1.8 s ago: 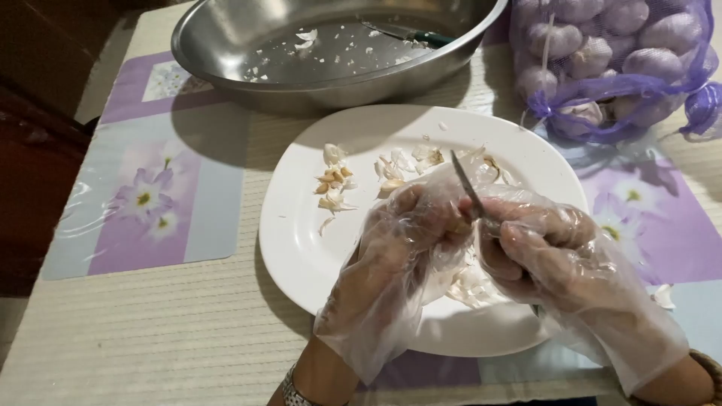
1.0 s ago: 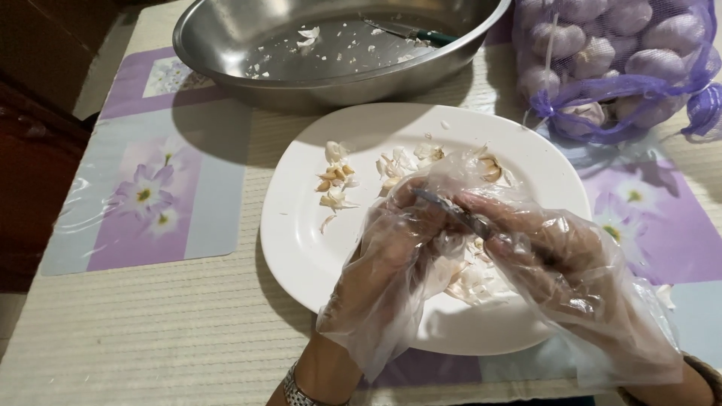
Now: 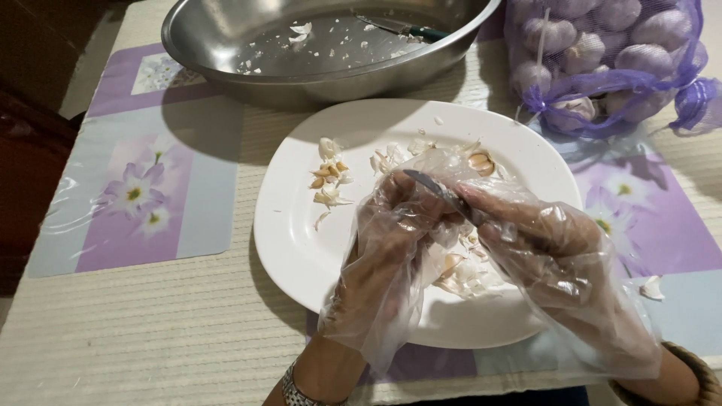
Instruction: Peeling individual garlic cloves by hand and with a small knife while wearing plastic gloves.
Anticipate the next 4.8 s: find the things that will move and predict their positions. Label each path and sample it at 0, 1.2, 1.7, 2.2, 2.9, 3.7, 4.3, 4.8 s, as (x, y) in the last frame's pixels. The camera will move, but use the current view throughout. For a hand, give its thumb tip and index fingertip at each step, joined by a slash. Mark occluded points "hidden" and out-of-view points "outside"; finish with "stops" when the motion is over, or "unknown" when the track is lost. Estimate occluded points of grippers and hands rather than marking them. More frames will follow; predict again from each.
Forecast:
small green-handled knife: (483, 221) (490, 190) (506, 211) (528, 241) (528, 241) (528, 241) (528, 241) hidden
garlic clove: hidden (446, 204) (433, 204) hidden hidden (456, 202) (467, 215) (469, 221)
left hand: (418, 232)/(410, 197) (417, 215)/(435, 188) (327, 248)/(389, 220) (412, 222)/(422, 212) (358, 273)/(385, 201) (416, 206)/(474, 203) (456, 232)/(457, 207) (467, 236)/(450, 226)
right hand: (537, 249)/(485, 207) (503, 188)/(481, 171) (565, 253)/(496, 212) (470, 221)/(465, 203) (463, 231)/(472, 226) (478, 225)/(479, 230) (506, 222)/(486, 207) (487, 234)/(487, 224)

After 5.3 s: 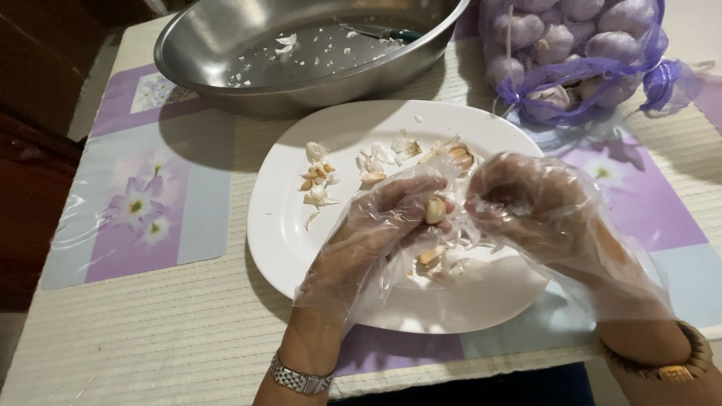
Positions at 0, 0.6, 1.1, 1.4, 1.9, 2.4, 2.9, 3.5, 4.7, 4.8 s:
garlic clove: (434, 210) (448, 215) (458, 213) (465, 213) (462, 212) (464, 222) (470, 220) (462, 211) (449, 207) (449, 207)
left hand: (423, 212)/(439, 182) (448, 224)/(440, 207) (447, 228)/(439, 209) (464, 230)/(447, 213) (456, 229)/(445, 206) (421, 235)/(447, 217) (468, 225)/(462, 196) (460, 220)/(448, 195) (420, 201)/(417, 195) (429, 205)/(425, 196)
right hand: (477, 209)/(487, 201) (479, 225)/(468, 201) (488, 231)/(482, 210) (476, 216)/(476, 201) (486, 234)/(480, 201) (483, 228)/(481, 218) (489, 225)/(496, 227) (485, 215)/(485, 215) (523, 230)/(486, 197) (486, 237)/(484, 198)

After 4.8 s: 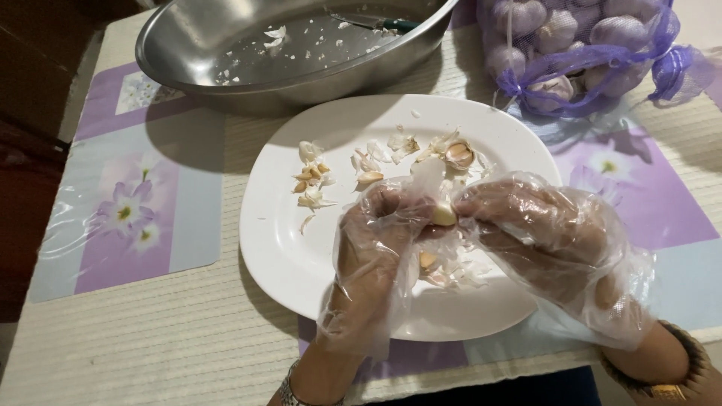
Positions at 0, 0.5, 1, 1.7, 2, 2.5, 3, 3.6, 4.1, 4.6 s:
garlic clove: (444, 214) (450, 214) (457, 232) (450, 228) (452, 216) (447, 219) (448, 228) (457, 246) (455, 257) (434, 232)
left hand: (424, 214)/(419, 203) (423, 186)/(402, 206) (442, 222)/(437, 219) (424, 214)/(428, 205) (460, 238)/(451, 203) (436, 229)/(449, 205) (433, 222)/(439, 207) (443, 256)/(466, 220) (455, 285)/(470, 264) (433, 240)/(443, 215)
right hand: (484, 244)/(482, 204) (473, 238)/(468, 215) (491, 233)/(475, 217) (476, 234)/(473, 212) (492, 230)/(475, 208) (479, 224)/(488, 201) (486, 234)/(488, 217) (504, 219)/(498, 194) (513, 218)/(520, 181) (484, 229)/(477, 206)

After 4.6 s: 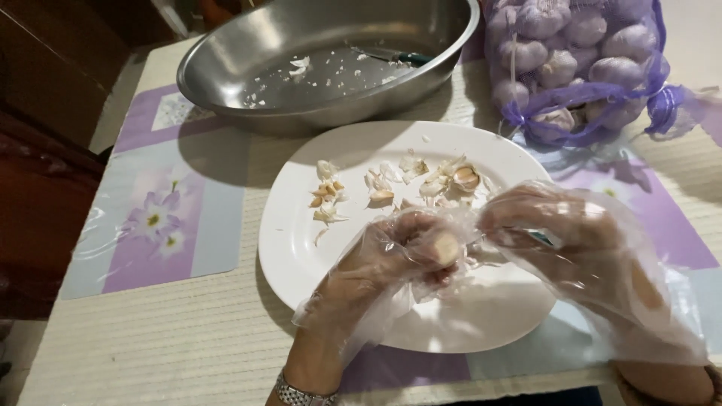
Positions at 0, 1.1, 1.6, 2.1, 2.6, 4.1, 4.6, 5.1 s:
small green-handled knife: (505, 237) (505, 237) (505, 237) (505, 237) (505, 237) (505, 237) (488, 233) (499, 201)
garlic clove: (446, 247) (463, 243) (459, 243) (471, 249) (466, 250) hidden hidden hidden
garlic clove: (381, 196) (381, 196) (381, 196) (381, 196) (381, 196) (381, 196) (394, 193) (408, 189)
left hand: (445, 254)/(454, 232) (384, 233)/(449, 247) (460, 244)/(452, 233) (466, 260)/(467, 226) (461, 259)/(470, 235) (312, 220)/(340, 180) (358, 208)/(350, 163) (392, 189)/(384, 164)
right hand: (493, 245)/(487, 223) (481, 251)/(471, 231) (507, 233)/(491, 217) (516, 229)/(508, 218) (504, 226)/(486, 213) (618, 205)/(578, 187) (518, 214)/(490, 222) (523, 201)/(500, 185)

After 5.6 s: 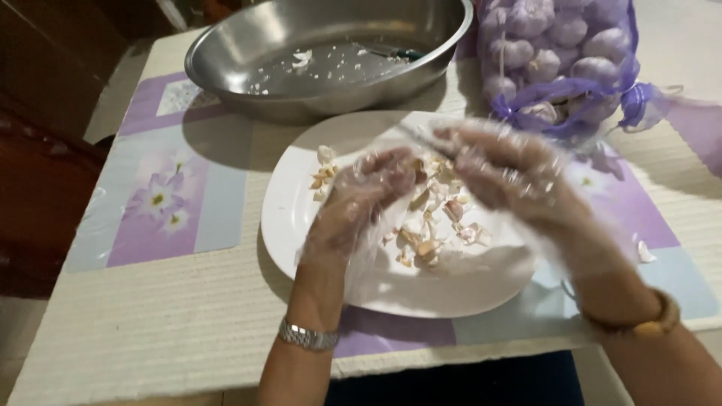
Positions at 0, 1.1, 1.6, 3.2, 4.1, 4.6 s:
small green-handled knife: (468, 161) (445, 213) (459, 213) (468, 206) (487, 224) (487, 224)
garlic clove: (415, 169) hidden hidden hidden (431, 195) (443, 201)
left hand: (402, 174)/(407, 152) (379, 212)/(381, 175) (402, 193)/(408, 181) (410, 202)/(428, 187) (411, 214)/(422, 177) (365, 190)/(415, 187)
right hand: (470, 170)/(454, 147) (457, 227)/(445, 199) (475, 231)/(462, 219) (486, 231)/(461, 196) (464, 218)/(451, 204) (468, 212)/(457, 200)

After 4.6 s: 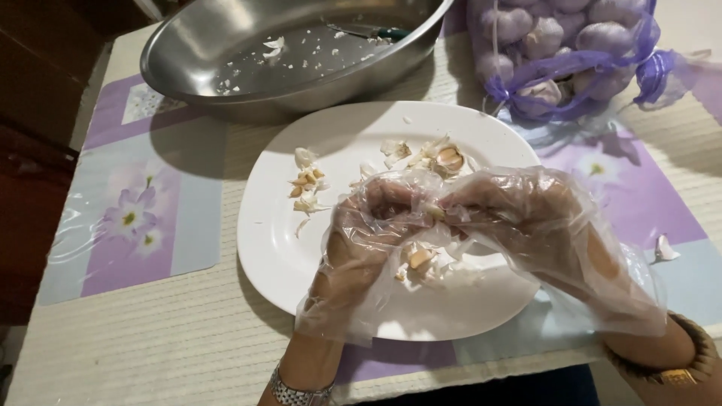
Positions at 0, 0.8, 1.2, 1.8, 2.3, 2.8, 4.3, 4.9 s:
left hand: (343, 204)/(401, 194) (407, 249)/(412, 192) (414, 241)/(422, 192) (422, 229)/(426, 187) (426, 227)/(419, 189) (429, 238)/(430, 194) (364, 224)/(411, 189) (385, 248)/(425, 187)
right hand: (460, 224)/(447, 210) (462, 216)/(455, 206) (466, 222)/(456, 202) (477, 186)/(474, 185) (546, 219)/(481, 194) (481, 206)/(476, 217) (461, 238)/(456, 210) (463, 223)/(462, 214)

